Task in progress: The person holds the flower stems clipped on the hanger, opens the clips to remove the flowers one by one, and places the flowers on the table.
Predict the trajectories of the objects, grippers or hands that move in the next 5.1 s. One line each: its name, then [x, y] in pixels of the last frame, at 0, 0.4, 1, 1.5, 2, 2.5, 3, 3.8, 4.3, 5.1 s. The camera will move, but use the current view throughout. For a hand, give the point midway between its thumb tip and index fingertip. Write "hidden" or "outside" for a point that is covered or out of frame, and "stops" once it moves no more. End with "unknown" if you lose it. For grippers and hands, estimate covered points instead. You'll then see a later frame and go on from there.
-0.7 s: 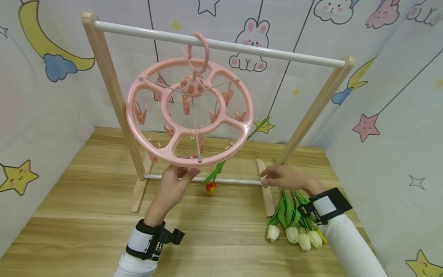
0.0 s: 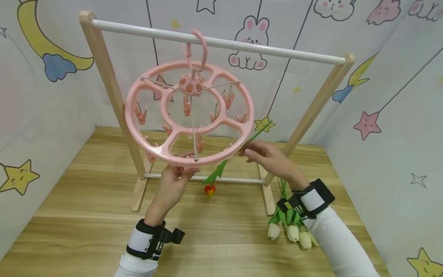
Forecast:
red and yellow tulip: [233, 154] [234, 156] [220, 165] [208, 169] [203, 169] [198, 169] [200, 173] stops
left hand: [194, 160] [195, 165] [206, 170] [206, 166] [201, 163] [202, 157] [207, 160] [206, 160] [204, 160] [199, 162]
right hand: [237, 149] [232, 154] [221, 163] [212, 167] [218, 161] [224, 157] [229, 151] [227, 147] [222, 152] [218, 153]

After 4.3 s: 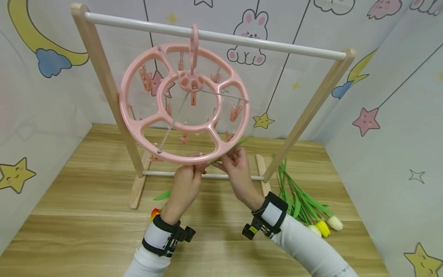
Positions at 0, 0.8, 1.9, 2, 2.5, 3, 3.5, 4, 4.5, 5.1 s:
pink round clip hanger: [187, 102] [187, 101] [193, 101] [191, 101] [190, 102] [194, 102] [197, 102] [194, 102] [191, 101] [196, 102]
red and yellow tulip: [198, 172] [199, 170] [237, 167] [240, 167] [263, 157] [298, 149] [321, 145] [335, 143] [337, 152] [320, 174]
left hand: [203, 158] [198, 159] [194, 158] [193, 158] [192, 158] stops
right hand: [220, 149] [216, 150] [250, 141] [253, 139] [276, 127] [312, 113] [333, 106] [338, 104] [326, 112] [305, 138]

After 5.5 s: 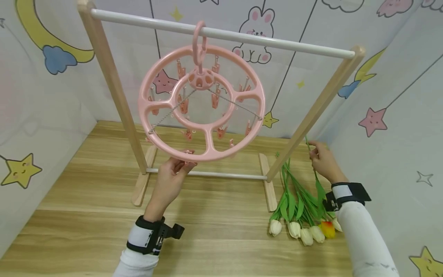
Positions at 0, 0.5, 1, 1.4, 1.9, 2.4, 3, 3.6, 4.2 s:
red and yellow tulip: [317, 180] [314, 182] [311, 188] [307, 190] [305, 193] hidden hidden hidden hidden
right hand: [304, 146] [301, 153] [297, 158] [294, 161] [292, 167] [290, 170] [290, 172] [290, 174] unknown

